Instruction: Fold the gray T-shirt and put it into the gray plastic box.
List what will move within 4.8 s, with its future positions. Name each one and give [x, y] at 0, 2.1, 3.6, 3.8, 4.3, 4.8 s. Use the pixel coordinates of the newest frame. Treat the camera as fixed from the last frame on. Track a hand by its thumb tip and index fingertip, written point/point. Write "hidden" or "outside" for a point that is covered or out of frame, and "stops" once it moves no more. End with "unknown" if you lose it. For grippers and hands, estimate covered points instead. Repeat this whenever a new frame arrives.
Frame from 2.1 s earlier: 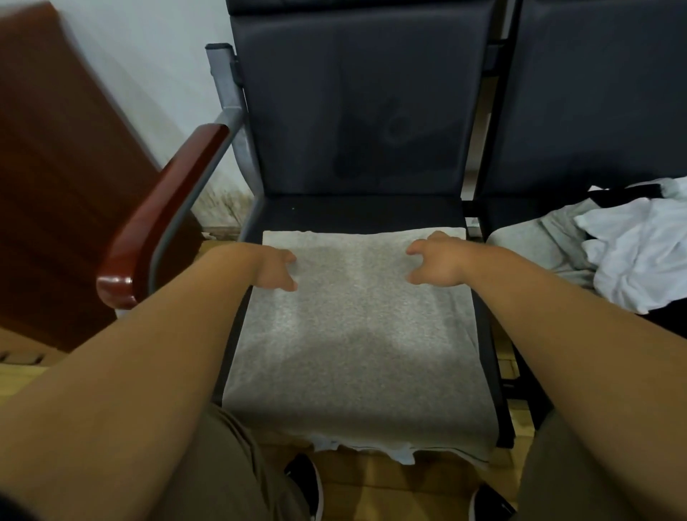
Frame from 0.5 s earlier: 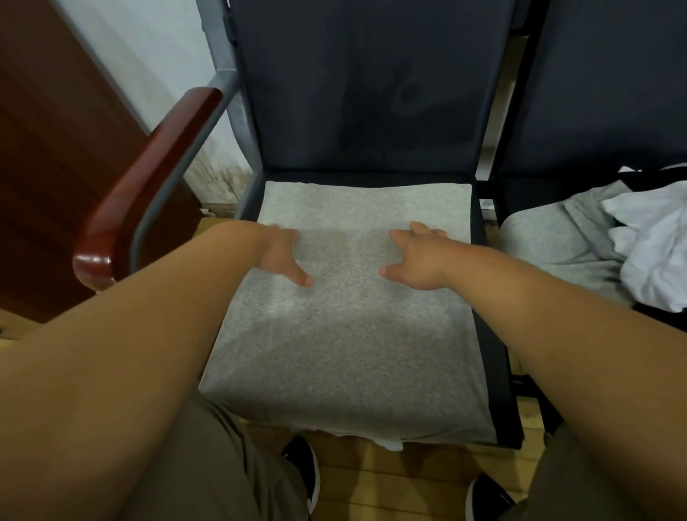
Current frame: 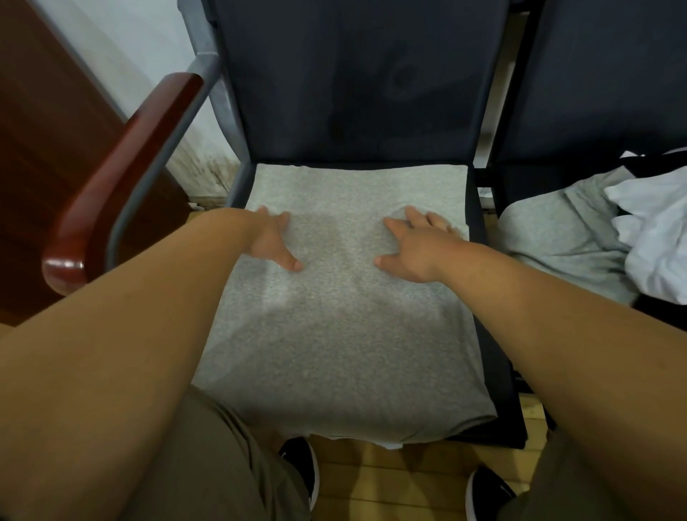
gray sleeveless T-shirt: [349, 301] [345, 322] [346, 334] [348, 333] [347, 301] [345, 293]
left hand: [301, 269]/[287, 209] [186, 384]/[175, 385] [259, 472]/[251, 469] [247, 436]/[234, 434] [272, 335]/[269, 329] [269, 352]/[267, 345]
right hand: [377, 259]/[388, 215] [501, 411]/[510, 413] [397, 498]/[406, 493] [399, 464]/[408, 460] [412, 337]/[427, 362] [395, 356]/[414, 368]

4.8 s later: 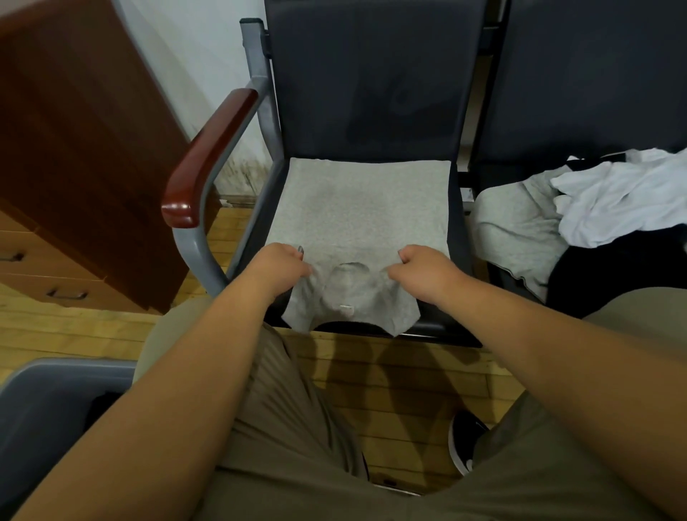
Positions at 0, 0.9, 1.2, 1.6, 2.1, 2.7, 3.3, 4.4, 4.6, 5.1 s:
gray sleeveless T-shirt: [360, 231] [365, 219] [369, 218] [366, 219] [365, 216] [359, 214] [365, 209] [374, 245] [376, 249] [370, 244]
left hand: [306, 270]/[303, 269] [321, 188]/[311, 190] [325, 178]/[325, 183] [315, 163]/[314, 165] [293, 216]/[290, 212] [276, 227]/[271, 214] [337, 242]/[340, 238] [335, 175]/[335, 166] [337, 178]/[334, 164] [327, 155]/[322, 158]
right hand: [392, 269]/[405, 272] [383, 192]/[386, 196] [386, 181]/[386, 182] [405, 165]/[403, 175] [413, 230]/[424, 225] [429, 231]/[435, 218] [395, 239]/[401, 238] [394, 183]/[387, 169] [396, 188]/[392, 169] [411, 169]/[398, 154]

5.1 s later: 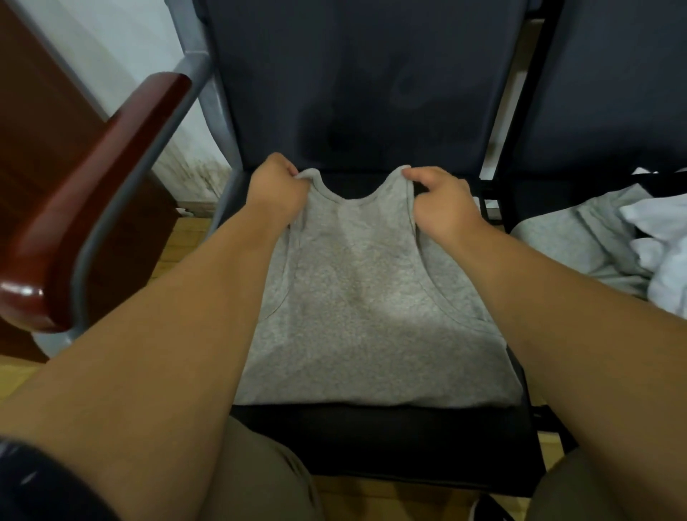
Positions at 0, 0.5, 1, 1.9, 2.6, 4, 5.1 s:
gray sleeveless T-shirt: [365, 301] [359, 299] [341, 309] [327, 315] [345, 317] [409, 275] [401, 272]
left hand: [300, 174]/[293, 177] [278, 193]/[271, 181] [204, 280]/[206, 273] [219, 376]/[196, 368] [232, 363]/[239, 348] [414, 374]/[414, 366] [509, 409]/[519, 398]
right hand: [423, 194]/[404, 170] [416, 212]/[401, 199] [336, 221]/[336, 226] [220, 240]/[249, 235] [270, 198]/[272, 210] [438, 213]/[442, 219] [494, 233]/[473, 221]

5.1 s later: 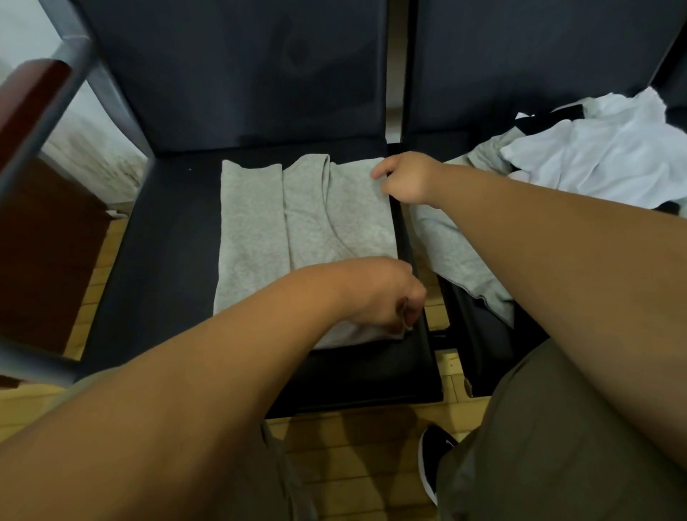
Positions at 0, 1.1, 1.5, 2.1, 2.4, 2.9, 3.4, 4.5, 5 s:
gray sleeveless T-shirt: [309, 231] [277, 229] [261, 255] [245, 272] stops
left hand: [403, 331]/[411, 321] [338, 328]/[356, 313] [258, 344]/[271, 329] [227, 347]/[216, 356] [222, 330]/[224, 332] [234, 341]/[221, 349] [233, 333]/[225, 325] [223, 353]/[215, 353] [214, 356]/[205, 357]
right hand: [390, 184]/[374, 177] [325, 135]/[327, 130] [244, 145]/[248, 144] [224, 179]/[203, 158] [241, 206]/[241, 196] [295, 308]/[281, 303] [295, 317]/[279, 322] [310, 315]/[279, 323] [307, 314]/[279, 321]

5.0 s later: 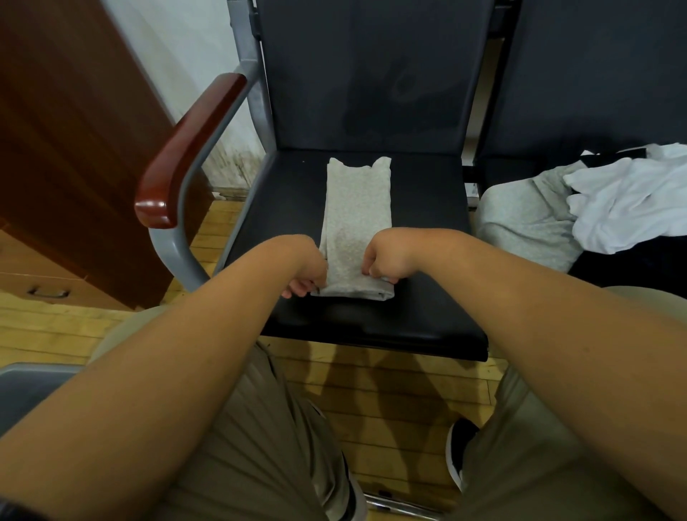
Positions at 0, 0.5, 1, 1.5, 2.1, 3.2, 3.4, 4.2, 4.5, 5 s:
gray sleeveless T-shirt: [355, 226] [357, 226] [360, 209] [358, 212] [359, 254] [361, 267] [363, 267] [173, 278] [91, 375] [83, 426]
left hand: [319, 285]/[313, 285] [344, 306]/[349, 282] [346, 249]/[344, 239] [341, 253]/[331, 251] [346, 219]/[347, 220] [347, 238]/[330, 225] [348, 239]/[340, 231] [91, 297]/[68, 267] outside outside
right hand: [389, 270]/[364, 274] [396, 276]/[364, 276] [361, 279]/[374, 258] [374, 251]/[386, 253] [377, 227]/[376, 224] [377, 239]/[385, 237] [383, 238]/[386, 232] [152, 258]/[140, 260] [30, 356]/[17, 361] [16, 405]/[2, 417]

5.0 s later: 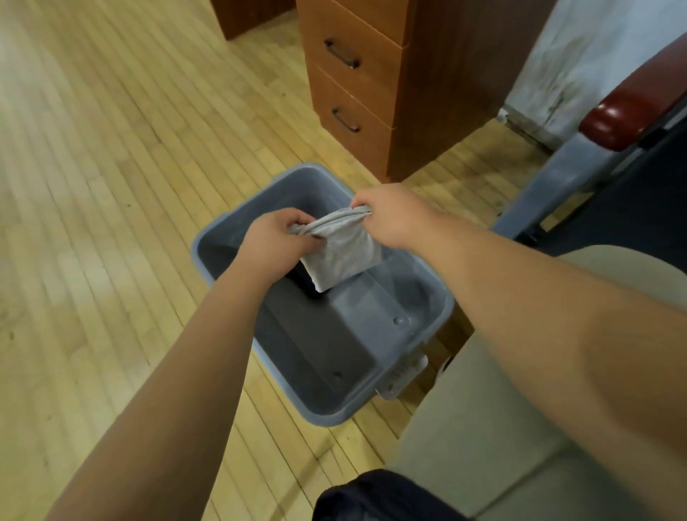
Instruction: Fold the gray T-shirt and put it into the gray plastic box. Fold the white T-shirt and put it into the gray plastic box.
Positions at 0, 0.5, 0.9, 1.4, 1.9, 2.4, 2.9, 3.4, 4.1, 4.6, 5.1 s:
gray sleeveless T-shirt: [340, 249] [324, 265] [324, 265] [324, 265] hidden hidden hidden hidden hidden hidden hidden
left hand: [320, 241]/[319, 232] [279, 237]/[278, 226] [310, 252]/[320, 257] [410, 226]/[413, 235] outside outside outside outside outside unknown
right hand: [371, 216]/[353, 216] [361, 240]/[349, 241] [375, 248]/[364, 257] [444, 224]/[437, 232] outside outside outside outside outside unknown

